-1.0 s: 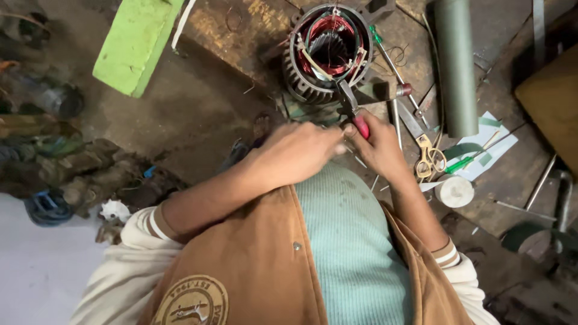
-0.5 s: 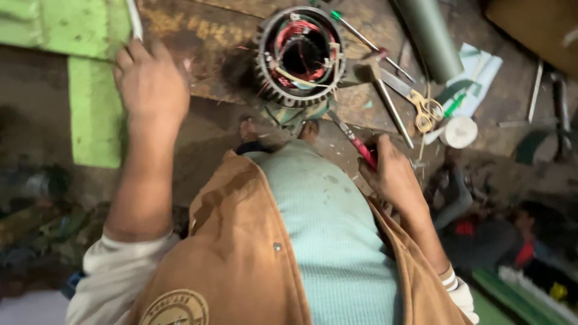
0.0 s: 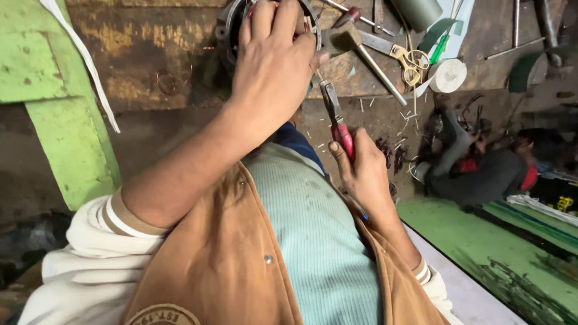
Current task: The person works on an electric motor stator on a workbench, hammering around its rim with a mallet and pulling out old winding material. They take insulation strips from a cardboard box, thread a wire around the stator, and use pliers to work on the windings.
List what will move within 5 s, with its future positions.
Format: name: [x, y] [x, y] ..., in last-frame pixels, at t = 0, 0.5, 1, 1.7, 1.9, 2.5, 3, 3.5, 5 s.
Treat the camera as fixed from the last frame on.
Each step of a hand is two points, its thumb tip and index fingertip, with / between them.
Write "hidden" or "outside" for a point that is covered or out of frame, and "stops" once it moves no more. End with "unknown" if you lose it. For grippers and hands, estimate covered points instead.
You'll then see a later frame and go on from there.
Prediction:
red-handled pliers: [340, 126] [340, 123] [341, 116] [338, 116] [334, 120] [325, 139] [335, 114] [329, 133] hidden
left hand: [326, 59]/[307, 48] [334, 64]/[306, 63] [330, 58]/[305, 54] [333, 55]/[302, 55] [328, 61]/[305, 57] [327, 61]/[304, 57] [329, 56]/[302, 54] [329, 57]/[304, 56] [314, 72]/[314, 48]
right hand: [331, 143]/[346, 136] [324, 147]/[347, 130] [331, 131]/[337, 114] [329, 132]/[345, 124] [318, 141]/[339, 124] [320, 131]/[325, 128] [324, 132]/[340, 123] [334, 133]/[323, 142] [364, 42]/[366, 14]

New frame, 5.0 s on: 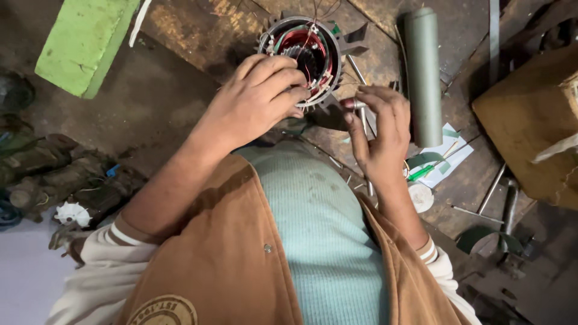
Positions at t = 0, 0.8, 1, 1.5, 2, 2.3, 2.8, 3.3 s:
left hand: [293, 112]/[301, 93] [301, 100]/[302, 90] [302, 97]/[302, 89] [300, 100]/[297, 81] [290, 97]/[288, 90] [283, 102]/[284, 83] [300, 87]/[301, 78] [297, 95]/[301, 89]
right hand: [343, 118]/[354, 99] [327, 101]/[321, 95] [326, 96]/[327, 93] [319, 97]/[326, 86] [316, 97]/[313, 89] [310, 99]/[312, 87] [323, 102]/[327, 95] [324, 102]/[330, 96]

